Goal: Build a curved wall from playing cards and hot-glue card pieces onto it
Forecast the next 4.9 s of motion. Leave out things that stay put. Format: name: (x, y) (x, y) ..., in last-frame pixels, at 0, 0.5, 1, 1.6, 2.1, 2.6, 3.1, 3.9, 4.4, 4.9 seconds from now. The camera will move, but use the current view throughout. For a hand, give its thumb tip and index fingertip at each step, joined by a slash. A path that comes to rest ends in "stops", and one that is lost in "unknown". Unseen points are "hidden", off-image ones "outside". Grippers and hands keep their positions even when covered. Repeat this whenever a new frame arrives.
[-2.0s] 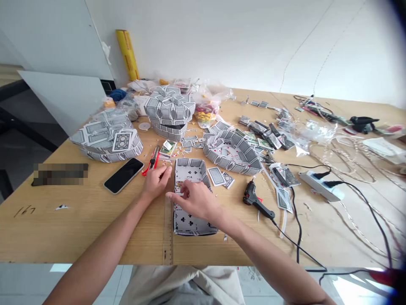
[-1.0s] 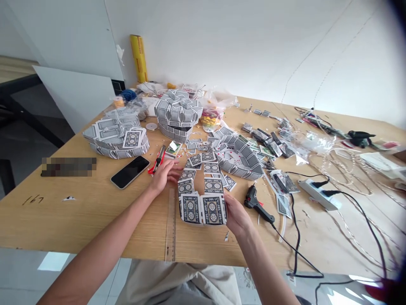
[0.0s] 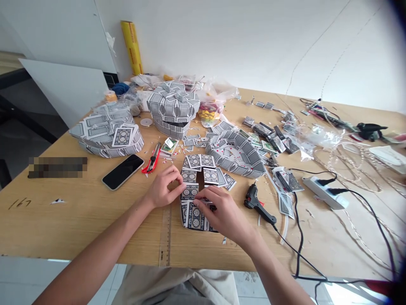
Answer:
cut playing-card piece: (190, 191) (188, 186) (176, 166) (166, 166) (162, 168) stops
small stack of playing cards: (196, 217) (196, 217) (196, 217) (195, 192) (185, 189) (184, 202) (189, 202) (191, 195) (194, 190) (194, 187)
left hand: (185, 185)/(182, 186) (184, 178)/(180, 182) (169, 164)/(167, 167) (165, 167)/(161, 170) (179, 184)/(173, 190) (176, 196)/(174, 199) (184, 195)/(183, 189) (181, 192)/(177, 195) (185, 189)/(180, 193) (186, 188)/(177, 195)
right hand: (195, 202)/(194, 203) (196, 201)/(196, 206) (197, 200)/(197, 208) (206, 186)/(203, 176) (199, 189)/(201, 176) (198, 198)/(196, 199) (198, 191)/(195, 188) (212, 203)/(212, 207) (206, 185)/(206, 184) (207, 187)/(201, 179)

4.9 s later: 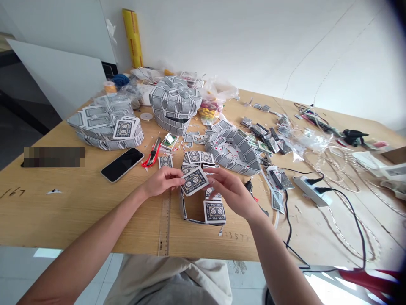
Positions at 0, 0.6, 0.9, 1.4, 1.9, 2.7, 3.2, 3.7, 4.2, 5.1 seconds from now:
small stack of playing cards: (195, 180) (189, 171) (190, 171) (190, 170) (194, 168) (177, 152) (179, 155) (180, 156) (181, 162) (192, 172)
black-backed playing card: (214, 212) (218, 214) (219, 211) (214, 175) (203, 168) hidden hidden hidden hidden hidden
left hand: (187, 181)/(178, 188) (180, 170)/(173, 178) (180, 171)/(174, 179) (182, 172)/(177, 179) (187, 172)/(186, 175) (171, 156)/(167, 162) (173, 158)/(169, 165) (175, 159)/(171, 166) (174, 162)/(167, 168) (184, 173)/(180, 175)
right hand: (208, 180)/(202, 173) (209, 205)/(202, 200) (213, 202)/(209, 203) (218, 163)/(218, 162) (208, 163)/(205, 162) (203, 166)/(199, 155) (210, 158)/(201, 153) (212, 148)/(209, 146) (203, 165)/(200, 165) (187, 188)/(188, 166)

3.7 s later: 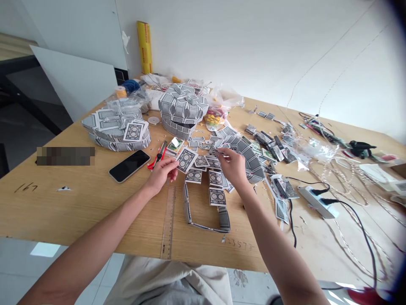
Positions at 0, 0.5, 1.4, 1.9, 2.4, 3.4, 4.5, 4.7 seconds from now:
small stack of playing cards: (186, 160) (187, 166) (198, 176) (195, 177) (193, 186) (220, 163) (219, 142) (215, 144)
left hand: (181, 163)/(176, 169) (180, 165)/(173, 171) (190, 177)/(185, 178) (192, 184)/(197, 167) (200, 210)/(204, 168) (184, 171)/(188, 165) (198, 151)/(196, 153) (194, 155)/(195, 156)
right hand: (218, 154)/(214, 152) (208, 170)/(205, 170) (193, 191)/(194, 170) (195, 176)/(194, 179) (188, 192)/(188, 192) (217, 166)/(211, 159) (211, 147)/(215, 140) (207, 151)/(212, 148)

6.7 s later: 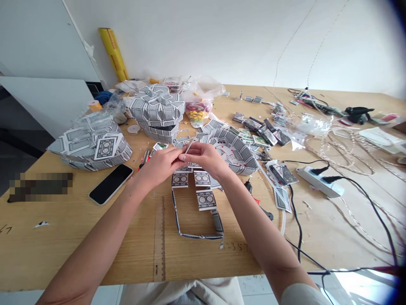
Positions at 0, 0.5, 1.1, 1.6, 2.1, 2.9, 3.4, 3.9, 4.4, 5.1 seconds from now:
small stack of playing cards: (188, 148) (194, 146) (200, 143) (200, 143) (198, 145) (184, 153) (191, 146) (197, 141) stops
left hand: (185, 160)/(185, 161) (182, 165)/(182, 160) (187, 166)/(192, 159) (193, 164)/(198, 163) (175, 145)/(173, 146) (173, 145)/(178, 145) (188, 155)/(190, 154) (182, 159)/(183, 159) (184, 159)/(183, 162) (184, 157)/(179, 160)
right hand: (179, 159)/(180, 153) (186, 150)/(191, 150) (193, 147)/(199, 149) (192, 148)/(198, 147) (200, 139)/(193, 145) (187, 146)/(177, 152) (190, 142)/(186, 149) (193, 141)/(196, 146) (191, 144)/(193, 148) (188, 147)/(193, 149)

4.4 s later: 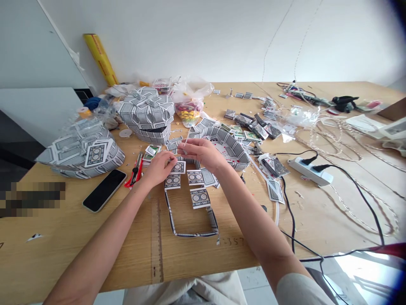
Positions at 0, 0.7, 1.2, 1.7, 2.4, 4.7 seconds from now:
small stack of playing cards: (184, 145) (183, 144) (181, 146) (177, 150) (172, 154) (175, 153)
left hand: (176, 160)/(176, 163) (176, 157)/(172, 161) (174, 157)/(170, 161) (173, 157)/(171, 161) (169, 181)/(171, 165) (171, 175)/(171, 164)
right hand: (179, 145)/(182, 149) (176, 148)/(182, 149) (174, 151)/(179, 150) unknown

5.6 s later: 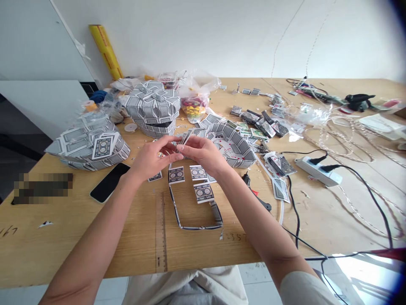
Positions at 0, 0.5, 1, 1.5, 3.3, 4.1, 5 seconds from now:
small stack of playing cards: (183, 141) (184, 143) (179, 152) (175, 152) (159, 187) hidden (140, 195)
cut playing-card piece: (176, 175) (176, 175) (176, 175) (176, 175) (176, 175) (176, 175) (177, 156)
cut playing-card piece: (198, 173) (198, 173) (198, 173) (198, 173) (198, 173) (198, 173) (196, 140)
left hand: (184, 157)/(181, 140) (185, 160)/(184, 149) (189, 175)/(185, 140) (188, 169)/(179, 141) (155, 198)/(150, 189) (166, 186)/(165, 174) (179, 167)/(179, 150)
right hand: (177, 148)/(175, 143) (177, 149)/(176, 151) (171, 167)/(176, 165) (174, 164)/(175, 170) (171, 196)/(164, 171) (195, 181)/(187, 167) (201, 134)/(192, 121)

